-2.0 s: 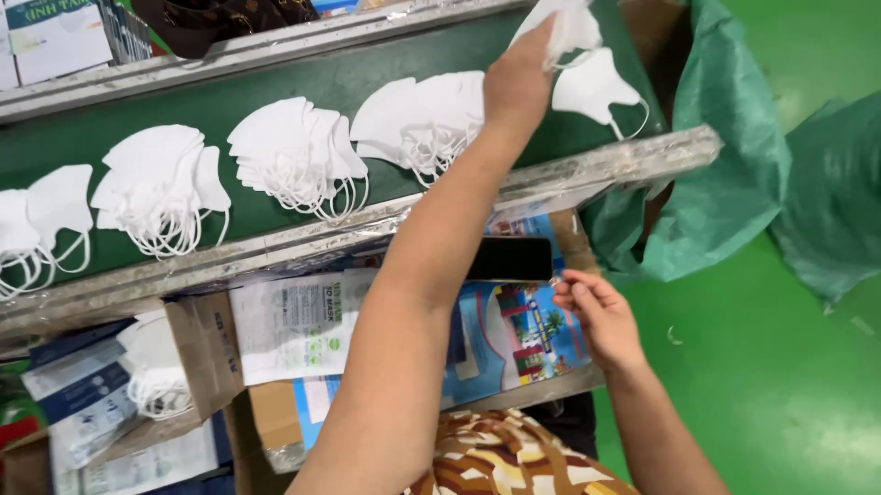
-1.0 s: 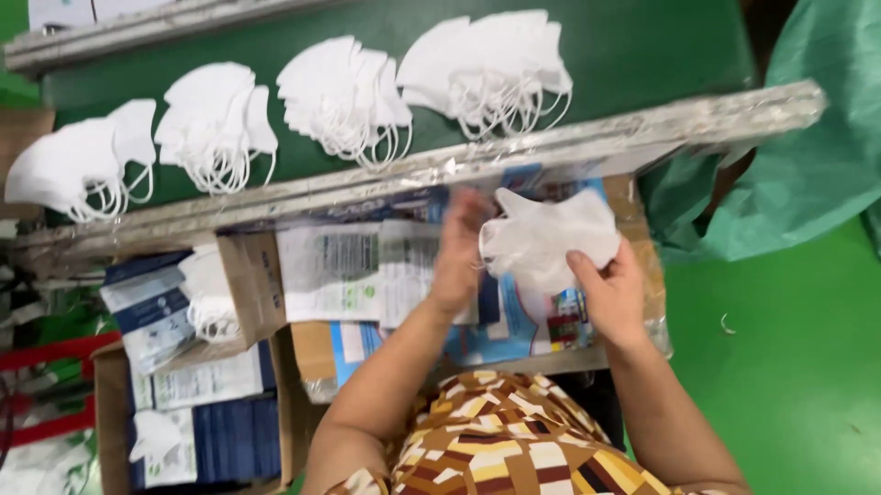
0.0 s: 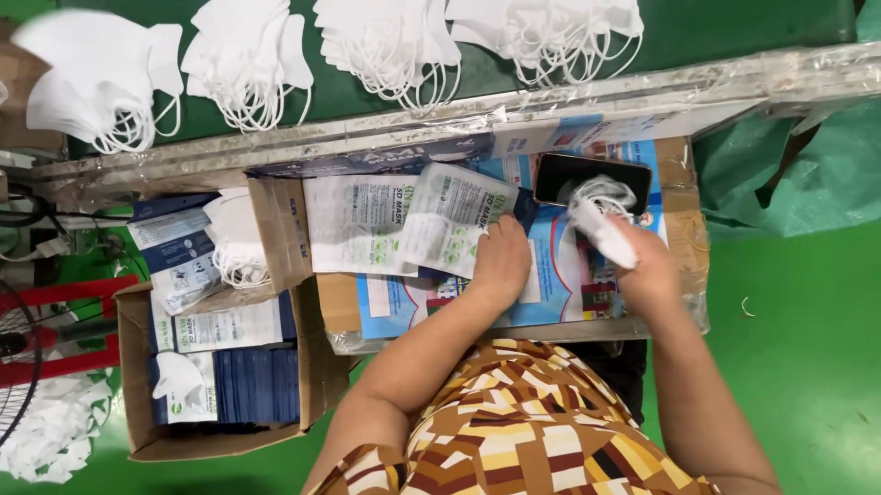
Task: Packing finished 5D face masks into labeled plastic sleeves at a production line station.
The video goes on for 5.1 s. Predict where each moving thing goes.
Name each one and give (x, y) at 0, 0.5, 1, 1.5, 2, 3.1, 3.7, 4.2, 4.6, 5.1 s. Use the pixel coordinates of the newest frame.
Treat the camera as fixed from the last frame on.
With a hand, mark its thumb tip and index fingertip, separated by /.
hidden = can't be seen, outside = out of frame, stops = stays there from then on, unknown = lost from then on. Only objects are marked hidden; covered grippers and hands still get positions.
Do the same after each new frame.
stack of white masks: (603, 224) (548, 267) (574, 248) hidden hidden hidden hidden hidden hidden hidden
stack of white masks: (548, 30) (548, 30) (548, 30) (548, 30) (548, 30) (716, 15) (395, 210) (519, 239) (535, 243) (605, 276)
white and navy mask sleeve: (461, 220) (468, 218) (526, 248) (550, 253) (574, 244) hidden hidden hidden hidden hidden
white and navy mask sleeve: hidden hidden (449, 228) (449, 228) (449, 228) (449, 228) (449, 228) (449, 228) (449, 228) (398, 238)
left hand: (515, 243)/(511, 227) (521, 234)/(516, 225) (553, 228)/(545, 215) (548, 222)/(547, 220) (560, 209)/(557, 202) outside (357, 252)/(345, 222) (477, 268)/(437, 194) (507, 267)/(515, 228) (452, 243)/(440, 212)
right hand: (618, 252)/(610, 218) (566, 273)/(573, 238) (551, 276)/(542, 262) (568, 274)/(558, 251) (599, 266)/(596, 260) (525, 291)/(519, 259) (403, 254)/(379, 244) (547, 246)/(549, 227) (541, 276)/(568, 218) (574, 263)/(565, 248)

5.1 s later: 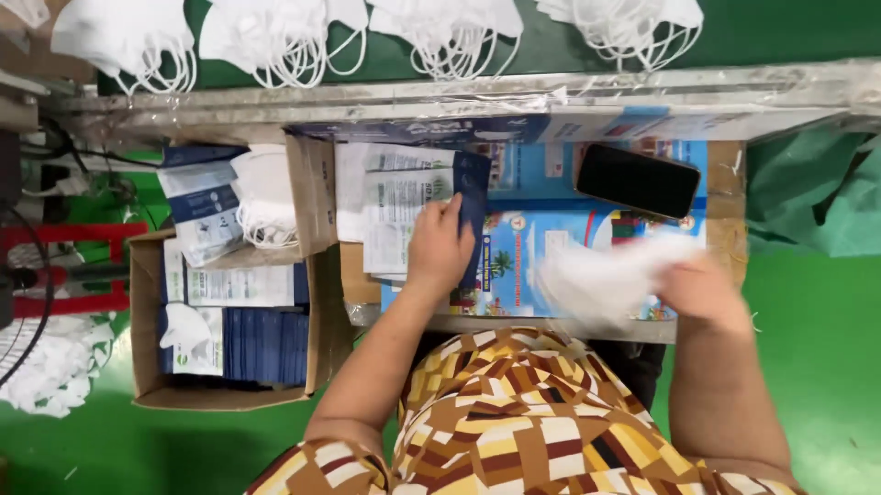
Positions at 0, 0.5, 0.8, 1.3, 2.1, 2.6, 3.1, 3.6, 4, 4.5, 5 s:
stack of white masks: (613, 278) (559, 234) (588, 250) (522, 262) hidden hidden hidden hidden hidden hidden hidden
stack of white masks: (622, 25) (622, 25) (622, 25) (622, 25) (622, 25) (622, 25) (622, 25) (622, 25) outside (631, 196) (561, 236)
white and navy mask sleeve: (417, 217) (412, 221) (413, 211) (445, 198) (538, 267) (559, 264) outside hidden hidden hidden hidden
white and navy mask sleeve: hidden hidden hidden (414, 237) (414, 237) (414, 237) (432, 212) (405, 196) stops
left hand: (468, 228)/(458, 196) (460, 225)/(456, 202) (450, 212)/(444, 208) (492, 232)/(490, 226) (547, 232)/(553, 233) (568, 235)/(564, 225) (450, 263)/(481, 236) (682, 129)/(712, 67) (785, 12)/outside (568, 222)/(571, 176) (534, 250)/(561, 200)
right hand: (588, 260)/(580, 244) (581, 261)/(563, 227) (592, 251)/(585, 230) (523, 285)/(527, 250) (558, 271)/(543, 260) (577, 249)/(573, 239) (856, 131)/(852, 112) (583, 264)/(586, 253) (592, 268)/(592, 253) (637, 217)/(651, 185) (550, 248)/(554, 215)

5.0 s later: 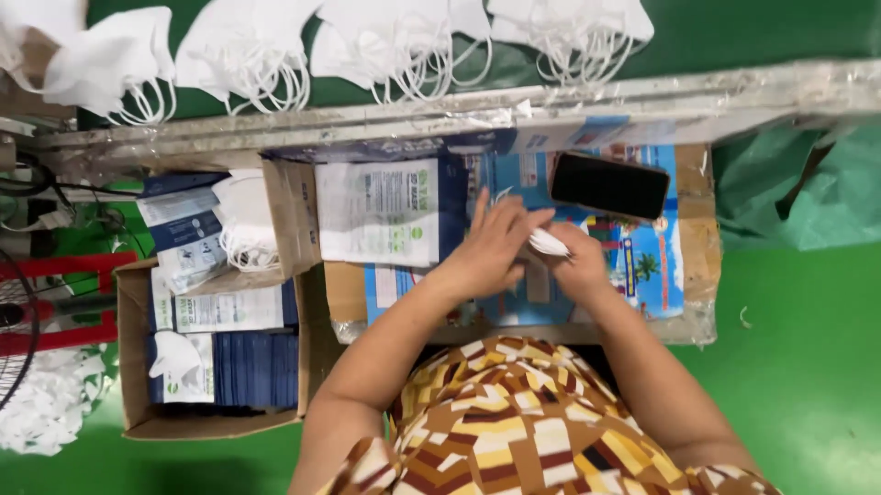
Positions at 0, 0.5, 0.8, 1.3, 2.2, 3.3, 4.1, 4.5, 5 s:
stack of white masks: (546, 241) (579, 217) (519, 245) (541, 220) hidden hidden hidden hidden hidden
stack of white masks: (571, 30) (571, 30) (571, 30) (571, 30) (571, 30) (648, 182) (524, 240) (532, 252) (542, 242)
white and navy mask sleeve: (390, 210) (399, 212) (391, 210) (469, 217) (512, 275) hidden hidden hidden hidden
left hand: (523, 254)/(546, 206) (454, 223)/(444, 193) (441, 204)/(431, 200) (519, 243)/(509, 242) (539, 239)/(530, 232) (606, 195)/(617, 170) (490, 305)/(511, 219) (477, 241)/(488, 203) (444, 201)/(438, 197)
right hand: (538, 253)/(541, 220) (586, 239)/(589, 215) (549, 265)/(530, 247) (522, 248)/(514, 243) (544, 248)/(538, 239) (656, 231)/(699, 174) (528, 265)/(542, 220) (540, 267)/(531, 242) (547, 259)/(548, 237)

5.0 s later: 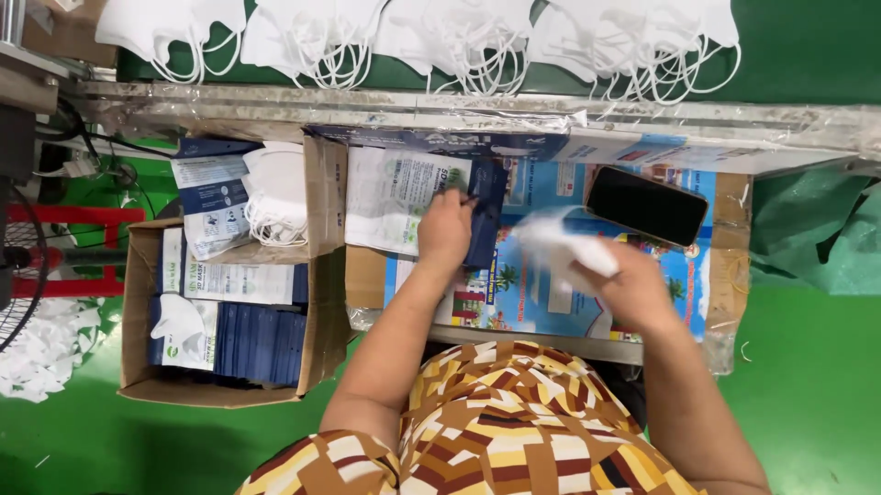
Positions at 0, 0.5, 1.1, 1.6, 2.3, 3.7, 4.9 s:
stack of white masks: (567, 250) (575, 231) hidden hidden hidden hidden hidden
stack of white masks: (633, 41) (633, 41) (633, 41) (633, 41) (631, 6) (583, 304) (599, 295)
white and navy mask sleeve: (427, 206) (486, 214) (511, 280) (523, 273) hidden hidden hidden
left hand: (471, 200)/(464, 195) (527, 251)/(518, 249) (535, 243)/(534, 242) (532, 237)/(529, 231) (634, 25)/outside (669, 60)/(665, 57) (486, 225)/(477, 195)
right hand: (573, 268)/(576, 246) (551, 240)/(557, 232) (548, 296)/(546, 293) (568, 262)/(566, 252) (667, 242)/(657, 223) (594, 310)/(591, 291) (606, 286)/(596, 266)

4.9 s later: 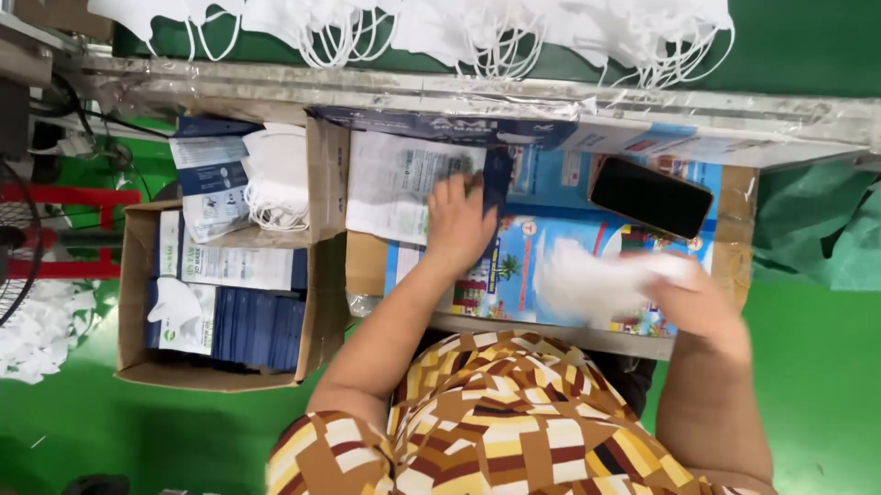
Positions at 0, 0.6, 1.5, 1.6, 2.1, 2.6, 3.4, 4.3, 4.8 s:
stack of white masks: (606, 282) (514, 250) (549, 246) hidden hidden hidden hidden hidden hidden
stack of white masks: (640, 33) (640, 33) (640, 33) (640, 33) (640, 33) (640, 33) (646, 93) (552, 247) (748, 302)
white and navy mask sleeve: (424, 188) (467, 192) (521, 267) (519, 273) (530, 249) (559, 255) hidden hidden hidden
left hand: (494, 208)/(486, 177) (500, 216)/(496, 212) (529, 217)/(524, 218) (551, 239)/(545, 236) (542, 218)/(533, 215) (559, 233)/(563, 221) (604, 112)/(616, 93) (542, 257)/(561, 188) (481, 212)/(478, 190)
right hand: (613, 273)/(604, 253) (525, 257)/(536, 226) (543, 272)/(536, 258) (541, 275)/(535, 267) (565, 246)/(558, 235) (575, 244)/(570, 235) (693, 214)/(691, 166) (538, 261)/(548, 231) (656, 260)/(624, 239)

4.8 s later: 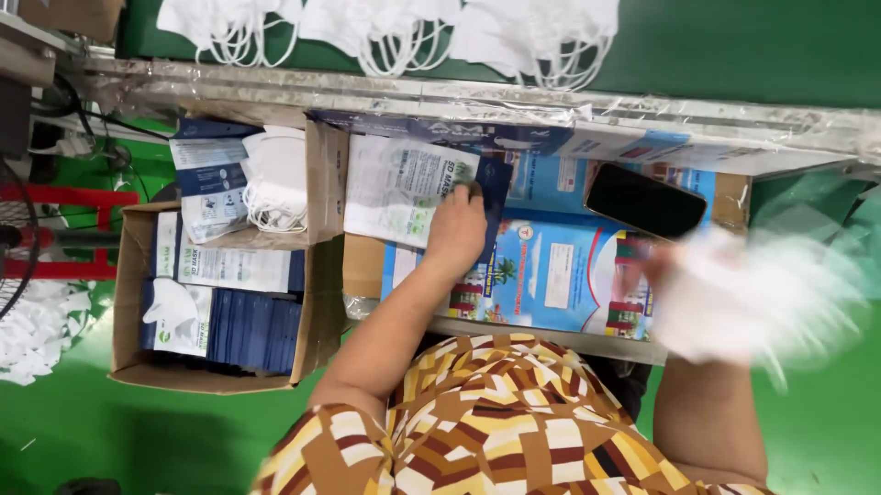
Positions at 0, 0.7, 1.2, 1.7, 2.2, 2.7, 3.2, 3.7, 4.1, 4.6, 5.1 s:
stack of white masks: (743, 300) (564, 235) hidden hidden hidden hidden hidden hidden hidden hidden hidden
stack of white masks: (537, 34) (537, 34) (537, 34) (537, 34) (537, 34) (537, 34) (537, 34) (537, 34) outside (574, 180) (546, 220)
white and navy mask sleeve: (424, 193) (507, 190) (520, 267) (528, 277) (546, 281) (574, 265) (582, 259) outside hidden hidden hidden
left hand: (479, 213)/(476, 191) (523, 240)/(513, 239) (546, 237)/(541, 234) (536, 243)/(541, 238) (544, 243)/(537, 234) (566, 248)/(559, 233) (556, 238)/(559, 229) (606, 80)/(607, 22) (630, 12)/outside (534, 201)/(531, 155) (530, 257)/(547, 195)
right hand: (652, 258)/(620, 238) (557, 234)/(569, 218) (550, 280)/(532, 259) (550, 266)/(546, 253) (571, 259)/(565, 247) (581, 247)/(580, 238) (585, 241)/(580, 232) (795, 193)/(775, 168) (674, 226)/(661, 210) (595, 203)/(609, 175) (528, 251)/(561, 195)

